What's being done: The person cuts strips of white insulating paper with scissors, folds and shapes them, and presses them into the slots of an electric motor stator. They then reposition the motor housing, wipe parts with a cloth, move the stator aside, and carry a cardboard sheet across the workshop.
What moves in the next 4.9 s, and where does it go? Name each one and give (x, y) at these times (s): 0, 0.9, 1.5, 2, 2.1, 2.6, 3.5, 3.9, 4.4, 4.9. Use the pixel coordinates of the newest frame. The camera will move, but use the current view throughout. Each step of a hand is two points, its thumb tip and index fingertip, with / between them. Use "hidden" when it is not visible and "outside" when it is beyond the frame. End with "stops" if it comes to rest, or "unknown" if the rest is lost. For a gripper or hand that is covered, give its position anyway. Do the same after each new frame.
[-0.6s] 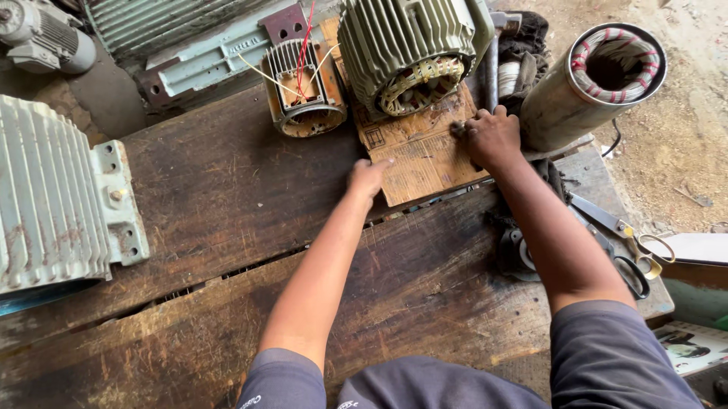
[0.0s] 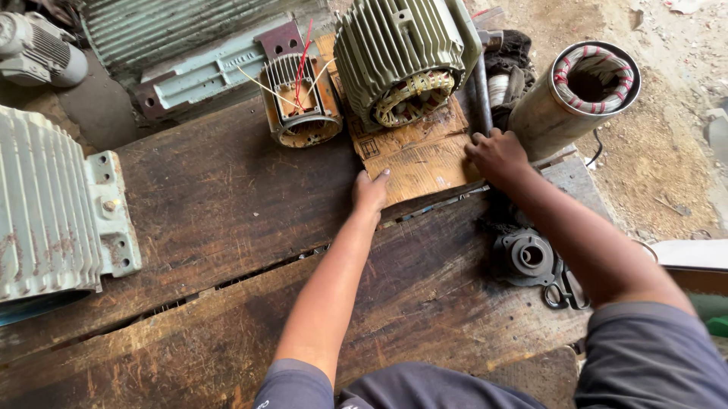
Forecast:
green finned motor stator housing: (402, 61) (398, 59) (402, 78) (407, 131) (407, 146) (392, 228) (302, 334) (300, 330) (297, 332) (288, 348)
stained brown cardboard sheet: (412, 145) (416, 150) (416, 168) (408, 214) (405, 225) (365, 297) (346, 366) outside stops
left hand: (388, 166)/(383, 166) (391, 173)/(389, 170) (392, 196)/(390, 190) (375, 238)/(379, 229) (370, 248)/(374, 238) (318, 302)/(326, 290) outside/(322, 404) outside (256, 350)/(206, 317) (226, 379)/(217, 336)
right hand: (476, 159)/(470, 149) outside (381, 12)/(398, 6) (396, 72)/(429, 54) (397, 87)/(430, 68) (389, 203)/(436, 179) (260, 329)/(281, 275) (386, 334)/(389, 317) (365, 311)/(357, 305) (347, 335)/(344, 333)

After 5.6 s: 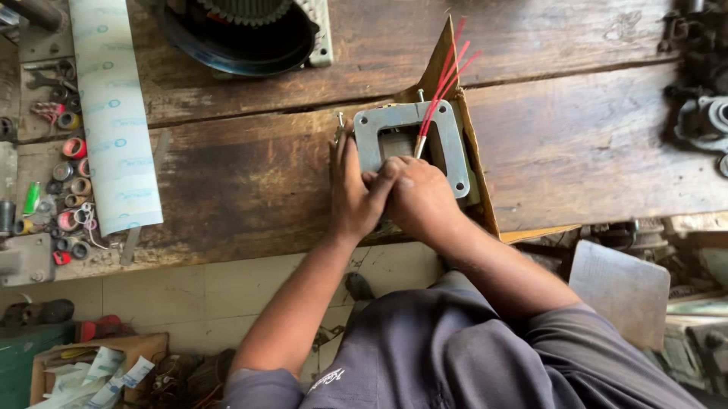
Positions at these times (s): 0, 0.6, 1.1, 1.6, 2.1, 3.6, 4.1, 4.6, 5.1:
green finned motor stator housing: (409, 159) (392, 171) (367, 171) (360, 171) (358, 175) (320, 175) (328, 185) (330, 195) (320, 190)
stained brown cardboard sheet: (469, 142) (453, 155) (509, 161) (553, 185) (608, 290) (450, 406) (382, 367) (389, 334) (265, 347)
left hand: (405, 172)/(359, 120) (362, 178)/(350, 141) (317, 178)/(309, 142) (319, 180)/(311, 144) (317, 197)/(309, 158) (279, 198)/(275, 185) (304, 212)/(297, 189) (291, 236)/(271, 206) (229, 365)/(227, 344)
right hand: (376, 177)/(394, 180) (452, 238)/(480, 206) (549, 212)/(570, 225) (605, 239)/(620, 252) (688, 383)/(691, 375) outside (438, 387)/(446, 374) (426, 335)/(425, 318) (252, 293)/(256, 279)

